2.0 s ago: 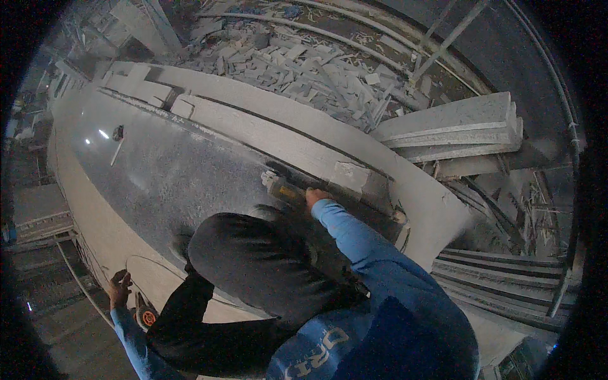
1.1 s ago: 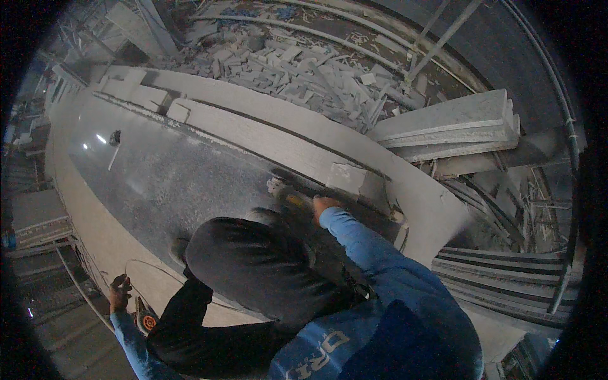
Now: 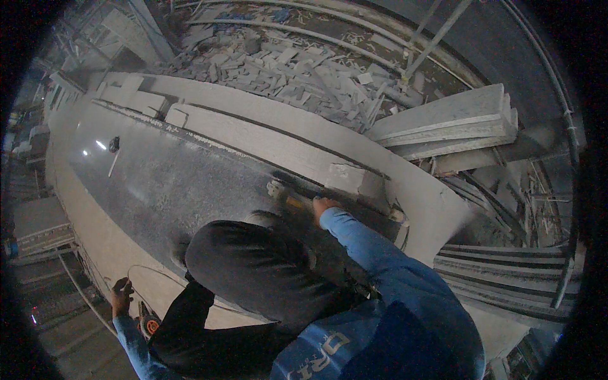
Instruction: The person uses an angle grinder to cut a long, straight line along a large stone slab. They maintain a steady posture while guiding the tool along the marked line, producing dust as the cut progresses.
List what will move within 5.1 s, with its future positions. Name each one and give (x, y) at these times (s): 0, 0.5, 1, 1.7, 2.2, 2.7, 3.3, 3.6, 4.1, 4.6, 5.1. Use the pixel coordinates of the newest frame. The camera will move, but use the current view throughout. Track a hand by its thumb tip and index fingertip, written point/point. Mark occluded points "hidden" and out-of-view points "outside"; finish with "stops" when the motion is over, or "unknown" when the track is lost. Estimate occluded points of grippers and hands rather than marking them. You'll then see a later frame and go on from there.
angle grinder with yellow label: (291, 199) (286, 195) (289, 200) (300, 204) (281, 194) (300, 203) (293, 200) (302, 205) (294, 200) (300, 203) (292, 198)
right hand: (319, 211)/(322, 204) (312, 203)/(316, 199) (317, 212)/(320, 203) (327, 222)/(329, 208) (308, 204)/(310, 196) (327, 224)/(331, 208) (319, 220)/(323, 204) (329, 224)/(332, 210) (321, 219)/(324, 206) (329, 222)/(330, 209) (319, 216)/(321, 204)

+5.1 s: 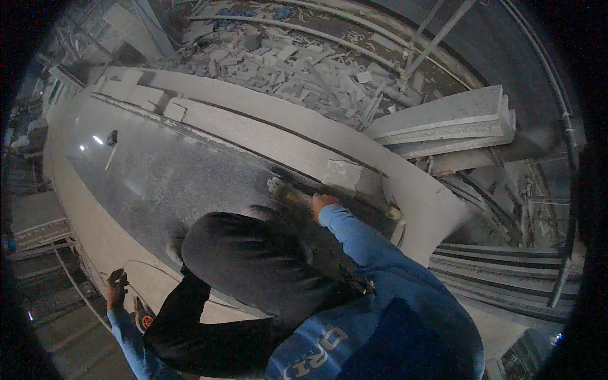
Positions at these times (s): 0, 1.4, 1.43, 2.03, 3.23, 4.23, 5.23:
angle grinder with yellow label: (290, 194) (298, 202) (297, 201) (307, 203) (295, 197) stops
right hand: (316, 212)/(319, 200) (328, 222)/(329, 209) (325, 219)/(326, 206) (333, 224)/(334, 205) (322, 215)/(324, 203) stops

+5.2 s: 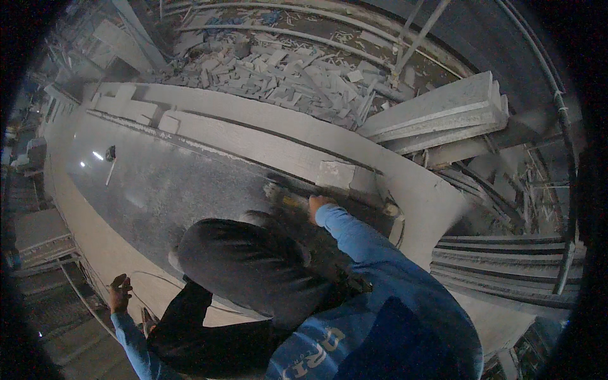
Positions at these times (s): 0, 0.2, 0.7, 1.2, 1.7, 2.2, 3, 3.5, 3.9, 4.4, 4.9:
angle grinder with yellow label: (287, 199) (303, 204) (296, 201) (308, 206) (293, 200) (313, 207) (312, 206) (299, 200) (314, 206) (298, 200) (315, 209)
right hand: (315, 216)/(317, 201) (330, 224)/(332, 208) (322, 221)/(325, 207) (334, 227)/(336, 213) (323, 219)/(324, 206) (339, 231)/(340, 215) (338, 230)/(340, 212) (326, 221)/(329, 205) (337, 230)/(341, 212) (326, 220)/(329, 202) (343, 232)/(345, 212)

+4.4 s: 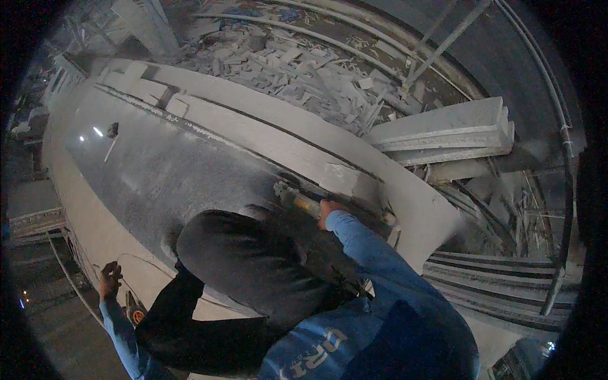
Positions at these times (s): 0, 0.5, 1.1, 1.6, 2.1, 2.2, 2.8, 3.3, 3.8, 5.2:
angle grinder with yellow label: (298, 199) (314, 210) (300, 203) (310, 207) (303, 204) (310, 208) (300, 201) (315, 211) (307, 206) (316, 212)
right hand: (324, 223)/(329, 205) (340, 236)/(344, 216) (326, 225)/(330, 211) (334, 233)/(337, 217) (326, 231)/(331, 212) (333, 234)/(337, 216) (323, 226)/(328, 210) (339, 237)/(342, 218) (330, 233)/(334, 213) (341, 239)/(346, 222)

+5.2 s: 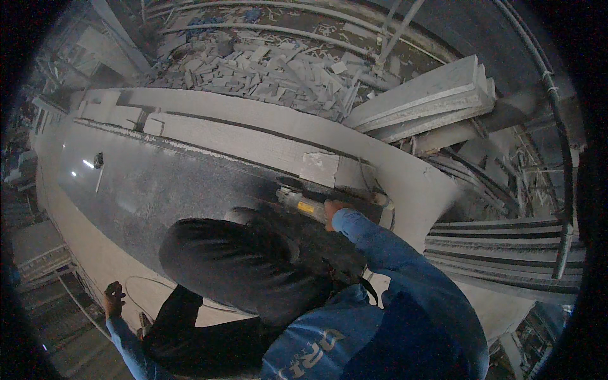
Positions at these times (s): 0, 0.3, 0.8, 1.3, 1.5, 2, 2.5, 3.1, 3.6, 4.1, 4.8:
angle grinder with yellow label: (302, 203) (289, 197) (310, 204) (294, 198) (311, 205) (296, 200) (312, 206) (296, 200) (306, 203) (314, 207) (308, 203)
right hand: (331, 227)/(334, 209) (318, 221)/(319, 205) (336, 229)/(338, 209) (321, 223)/(322, 203) (336, 229)/(338, 209) (325, 223)/(327, 205) (340, 230)/(342, 211) (325, 223)/(325, 203) (332, 225)/(335, 206) (342, 229)/(343, 210) (335, 227)/(336, 207)

